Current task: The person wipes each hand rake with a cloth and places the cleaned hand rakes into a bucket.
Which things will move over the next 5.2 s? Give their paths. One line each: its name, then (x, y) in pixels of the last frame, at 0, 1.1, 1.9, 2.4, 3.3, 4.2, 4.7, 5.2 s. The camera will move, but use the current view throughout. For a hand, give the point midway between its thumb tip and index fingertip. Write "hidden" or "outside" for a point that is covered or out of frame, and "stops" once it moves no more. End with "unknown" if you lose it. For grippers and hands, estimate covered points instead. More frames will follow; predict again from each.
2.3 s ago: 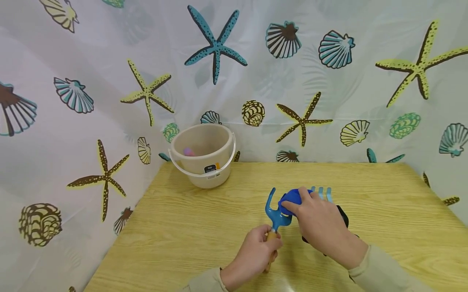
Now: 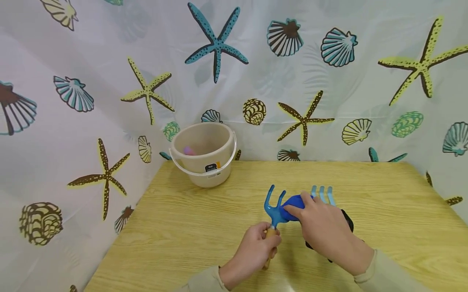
blue and black cloth: (297, 207) (291, 211) (290, 211) (296, 203) (297, 188) (304, 198) (305, 193) (300, 205)
right hand: (290, 212) (283, 216) (284, 217) (288, 212) (287, 197) (296, 205) (298, 202) (294, 209)

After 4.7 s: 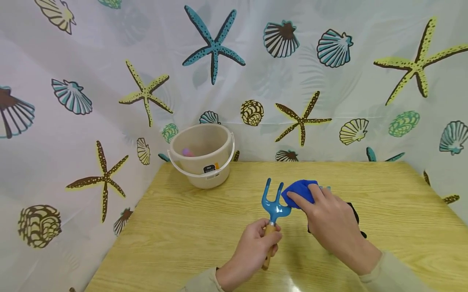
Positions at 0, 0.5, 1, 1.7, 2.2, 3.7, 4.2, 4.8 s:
blue and black cloth: (302, 193) (298, 205) (304, 191) (289, 207) (287, 211) (290, 209) (285, 206) (284, 207)
left hand: (281, 227) (280, 227) (278, 227) (279, 226) (280, 228) (280, 230) (282, 237) (281, 233)
right hand: (295, 202) (292, 209) (297, 201) (282, 214) (281, 216) (283, 215) (275, 211) (276, 212)

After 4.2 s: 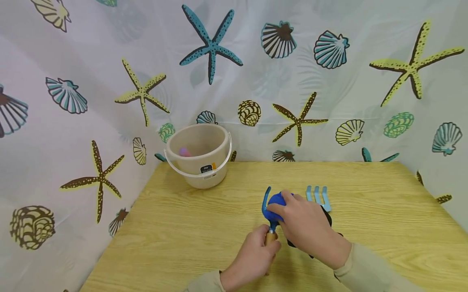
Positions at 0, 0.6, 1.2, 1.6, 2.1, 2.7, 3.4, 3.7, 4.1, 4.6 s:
blue hand rake with wooden handle: (273, 226) (272, 224) (274, 225) (273, 223) (272, 222) (280, 233) (280, 229) (280, 230) (275, 225) (276, 225)
blue and black cloth: (282, 206) (281, 207) (293, 193) (291, 201) (291, 207) (285, 197) (285, 202) (287, 208) (295, 212) (292, 214)
right hand: (272, 211) (273, 212) (286, 200) (283, 207) (282, 219) (276, 205) (277, 208) (281, 216) (286, 220) (286, 223)

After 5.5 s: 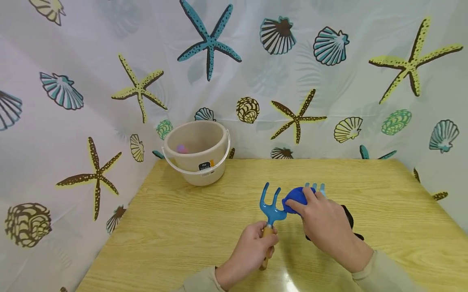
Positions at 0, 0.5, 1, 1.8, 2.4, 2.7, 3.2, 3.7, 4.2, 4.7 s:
blue and black cloth: (300, 200) (290, 209) (291, 197) (290, 204) (283, 199) (283, 204) (302, 202) (303, 201) (299, 208) (289, 209)
right hand: (293, 206) (284, 216) (284, 204) (283, 211) (276, 208) (276, 211) (294, 209) (295, 208) (292, 214) (282, 218)

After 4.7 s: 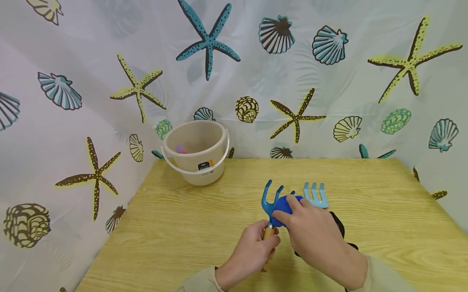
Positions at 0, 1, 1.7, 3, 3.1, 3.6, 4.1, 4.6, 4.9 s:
blue hand rake with wooden handle: (271, 221) (274, 226) (275, 225) (272, 222) (271, 220) (262, 207) (262, 207) (263, 210) (263, 211)
blue and black cloth: (288, 208) (283, 206) (282, 194) (295, 190) (293, 192) (294, 191) (289, 188) (281, 201) (282, 199)
left hand: (279, 231) (280, 238) (280, 236) (277, 230) (275, 226) (269, 212) (264, 210) (267, 212) (269, 216)
right hand: (281, 218) (275, 213) (275, 201) (287, 196) (287, 197) (284, 195) (278, 189) (272, 205) (275, 201)

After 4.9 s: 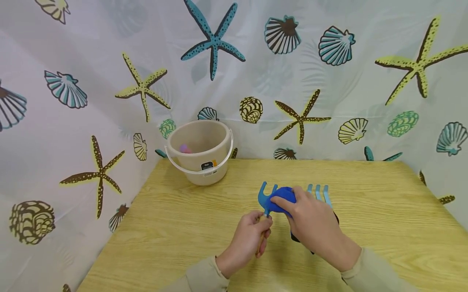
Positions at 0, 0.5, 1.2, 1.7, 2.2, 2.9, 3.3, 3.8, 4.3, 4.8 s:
blue hand rake with wooden handle: (267, 213) (266, 216) (268, 218) (270, 221) (271, 224) (273, 226) (272, 224) (275, 227) (275, 225) (274, 222)
blue and black cloth: (286, 200) (279, 212) (296, 192) (276, 202) (275, 208) (289, 199) (287, 204) (292, 204) (284, 214) (290, 206)
left hand: (272, 218) (272, 221) (273, 223) (275, 228) (275, 230) (277, 231) (277, 230) (280, 232) (281, 231) (279, 227)
right hand: (279, 203) (274, 214) (285, 193) (271, 205) (269, 211) (278, 199) (280, 206) (283, 211) (278, 220) (284, 210)

